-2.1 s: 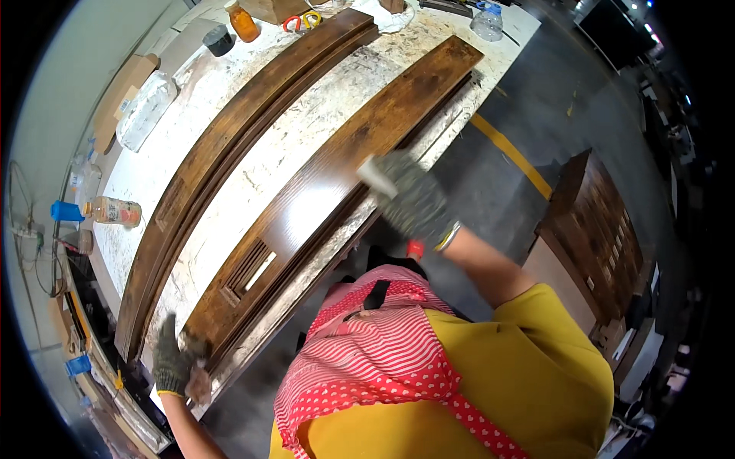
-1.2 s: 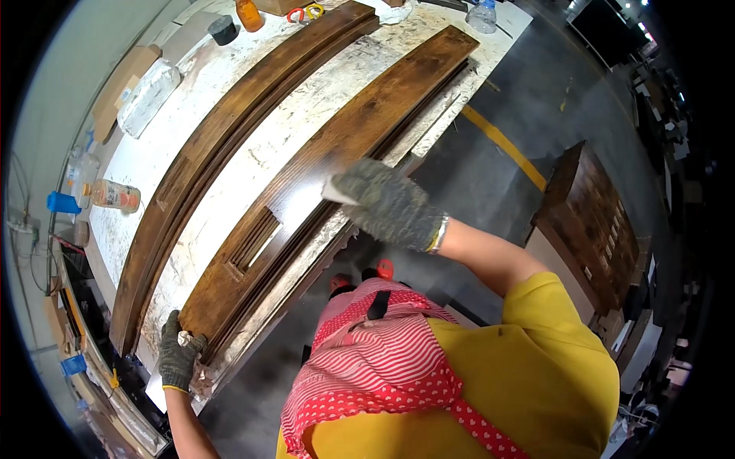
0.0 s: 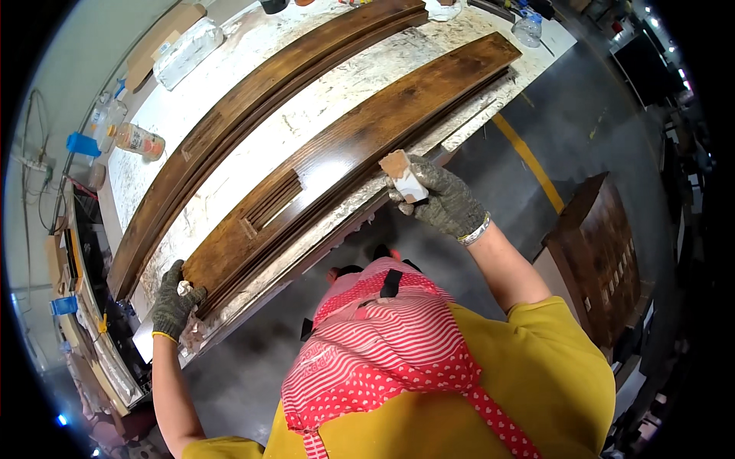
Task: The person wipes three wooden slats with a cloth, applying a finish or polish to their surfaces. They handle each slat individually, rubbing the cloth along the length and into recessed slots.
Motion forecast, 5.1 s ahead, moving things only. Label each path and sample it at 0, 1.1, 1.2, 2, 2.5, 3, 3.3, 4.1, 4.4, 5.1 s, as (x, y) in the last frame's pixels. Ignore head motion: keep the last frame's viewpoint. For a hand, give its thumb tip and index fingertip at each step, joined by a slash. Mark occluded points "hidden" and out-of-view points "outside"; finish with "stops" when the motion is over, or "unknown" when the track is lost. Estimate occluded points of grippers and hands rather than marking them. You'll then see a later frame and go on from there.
small white and brown sanding pad: (402, 176) (328, 187) (281, 230) (228, 270) (205, 295) (184, 317) (175, 331) (133, 344) (132, 336) (129, 320)
stained white rag: (191, 312) (193, 311) (194, 309) (156, 355) (156, 358) (140, 362) (145, 356) (150, 377) (170, 378) (168, 368)
left hand: (201, 292)/(180, 263) (206, 285)/(183, 259) (208, 283)/(185, 256) (159, 334)/(146, 312) (159, 332)/(147, 310) (144, 339)/(136, 315) (147, 340)/(144, 321) (145, 358)/(142, 345) (186, 368)/(170, 347) (184, 367)/(179, 352)
right hand: (418, 171)/(395, 157) (335, 192)/(321, 173) (291, 241)/(275, 221) (234, 283)/(224, 268) (211, 302)/(199, 284) (190, 328)/(183, 311) (186, 338)/(174, 333) (136, 352)/(131, 341) (151, 353)/(147, 351) (133, 326)/(130, 320)

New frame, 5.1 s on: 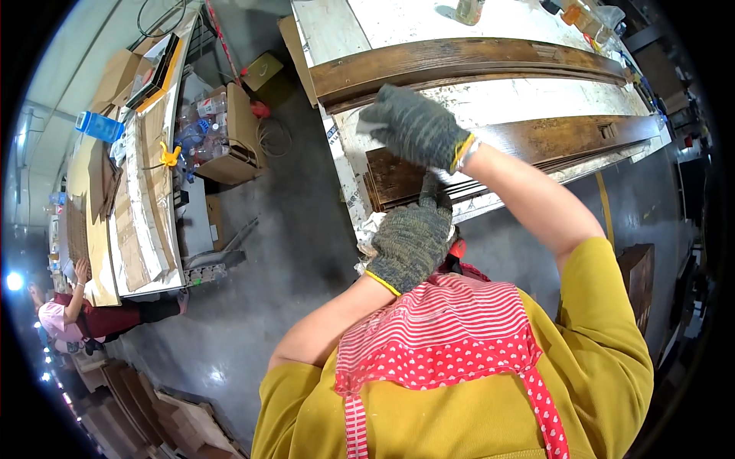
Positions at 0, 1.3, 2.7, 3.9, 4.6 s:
stained white rag: (369, 235) (431, 195) (568, 144) (603, 141) (616, 144)
left hand: (446, 231)/(437, 209) (475, 160)/(451, 154) (584, 145)/(568, 141) (611, 135)/(600, 129) (612, 134)/(603, 130)
right hand: (373, 137)/(366, 127) (565, 129)/(566, 121) (626, 118)/(626, 116) (633, 120)/(631, 118) (650, 118)/(649, 116)

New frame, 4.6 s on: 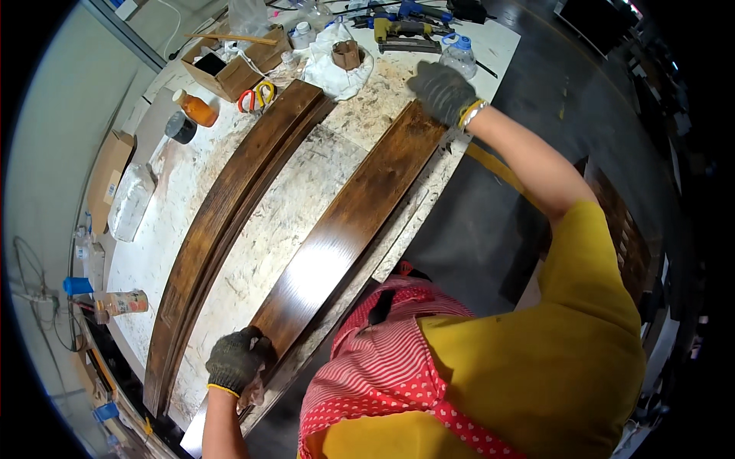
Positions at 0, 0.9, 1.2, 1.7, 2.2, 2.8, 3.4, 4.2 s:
small white and brown sanding pad: hidden hidden hidden (380, 129) (400, 96) (342, 131) (322, 150) (294, 203)
stained white rag: (252, 391) (248, 392) (251, 392) (241, 365) (181, 334) (183, 424) (214, 430) (157, 339)
brown slotted wooden slat: (310, 270) (310, 270) (310, 270) (294, 288) (283, 318) stops
brown slotted wooden slat: (197, 241) (197, 241) (197, 241) (197, 241) (197, 241) (197, 241) (197, 241) (199, 266)
left hand: (268, 343)/(260, 343) (264, 345)/(257, 343) (262, 346)/(256, 342) (271, 326)/(266, 330) (184, 303)/(181, 298) (155, 416)/(160, 410) (218, 424)/(212, 428) (190, 316)/(179, 309)
right hand: (414, 98)/(412, 94) (378, 145)/(383, 140) (422, 82)/(420, 76) (389, 130)/(381, 115) (417, 98)/(411, 88) (371, 149)/(354, 132) (352, 162)/(331, 148) (297, 214)/(300, 198)

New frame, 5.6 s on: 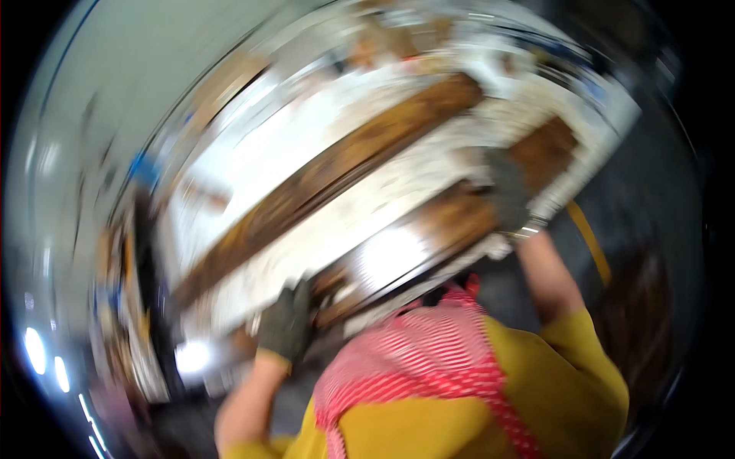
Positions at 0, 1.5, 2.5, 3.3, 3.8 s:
small white and brown sanding pad: (471, 161) (571, 121) (545, 96) (509, 68) (510, 68)
stained white rag: (253, 327) (363, 208) stops
brown slotted wooden slat: (367, 266) (507, 176) stops
left hand: (316, 312)/(304, 275) (296, 152)/(307, 138) (491, 67)/(486, 65) stops
right hand: (482, 182)/(478, 154) (580, 123)/(566, 118) (552, 94)/(543, 95) (513, 60)/(506, 59) (513, 61)/(502, 57)

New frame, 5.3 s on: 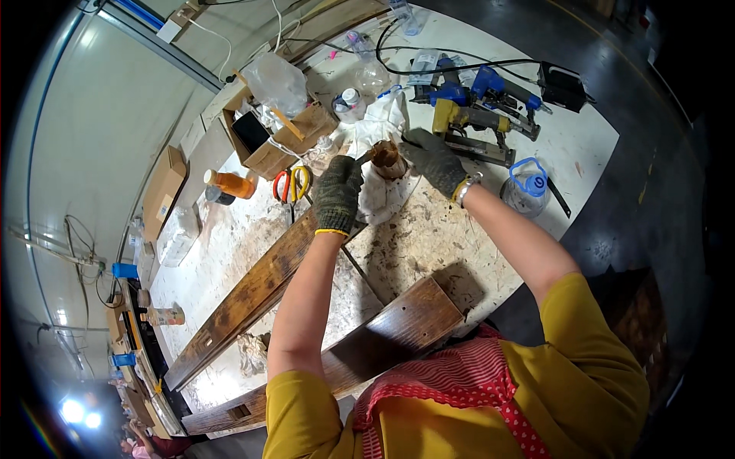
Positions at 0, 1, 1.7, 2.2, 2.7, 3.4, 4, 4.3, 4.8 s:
small white and brown sanding pad: hidden (451, 218) (453, 273) (494, 304) (462, 323) (380, 370) (319, 403) (362, 385) (313, 403)
left hand: (354, 168)/(353, 169) (308, 281)/(305, 271) (335, 354)/(321, 338) (336, 353)/(323, 335) (340, 360)/(328, 332) (237, 382)/(237, 370) (224, 380)/(222, 366) (205, 393)/(201, 385) (207, 393)/(207, 384)
right hand: (399, 145)/(399, 138) (456, 234)/(442, 209) (466, 280)/(446, 261) (492, 322)/(496, 297) (453, 336)/(466, 313) (382, 377)/(383, 363) (325, 407)/(322, 395) (355, 388)/(363, 381) (308, 406)/(307, 398)

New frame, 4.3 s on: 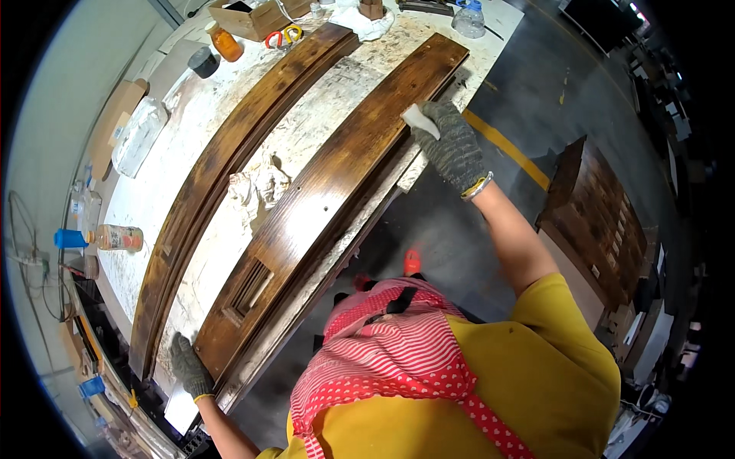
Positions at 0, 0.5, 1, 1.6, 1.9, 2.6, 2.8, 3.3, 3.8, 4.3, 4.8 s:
small white and brown sanding pad: (419, 119) (368, 176) (308, 266) (302, 271) (240, 359) (282, 317) (324, 247) (291, 284) (228, 367) (212, 393) (192, 427)
left hand: (182, 337)/(174, 330) (184, 345)/(182, 335) (182, 343)/(176, 330) (183, 375)/(178, 365) (182, 374)/(178, 365) (188, 375)/(178, 363) (189, 377)/(178, 364) (187, 377)/(178, 366) (189, 376)/(174, 361) (175, 396)/(173, 383) (181, 394)/(181, 380)
right hand: (411, 135)/(419, 111) (359, 192)/(359, 169) (306, 279)/(300, 256) (296, 289)/(295, 263) (252, 363)/(240, 346) (280, 325)/(281, 305) (323, 257)/(331, 235) (291, 297)/(293, 273) (237, 375)/(228, 363) (221, 400)/(210, 389) (203, 433)/(193, 428)

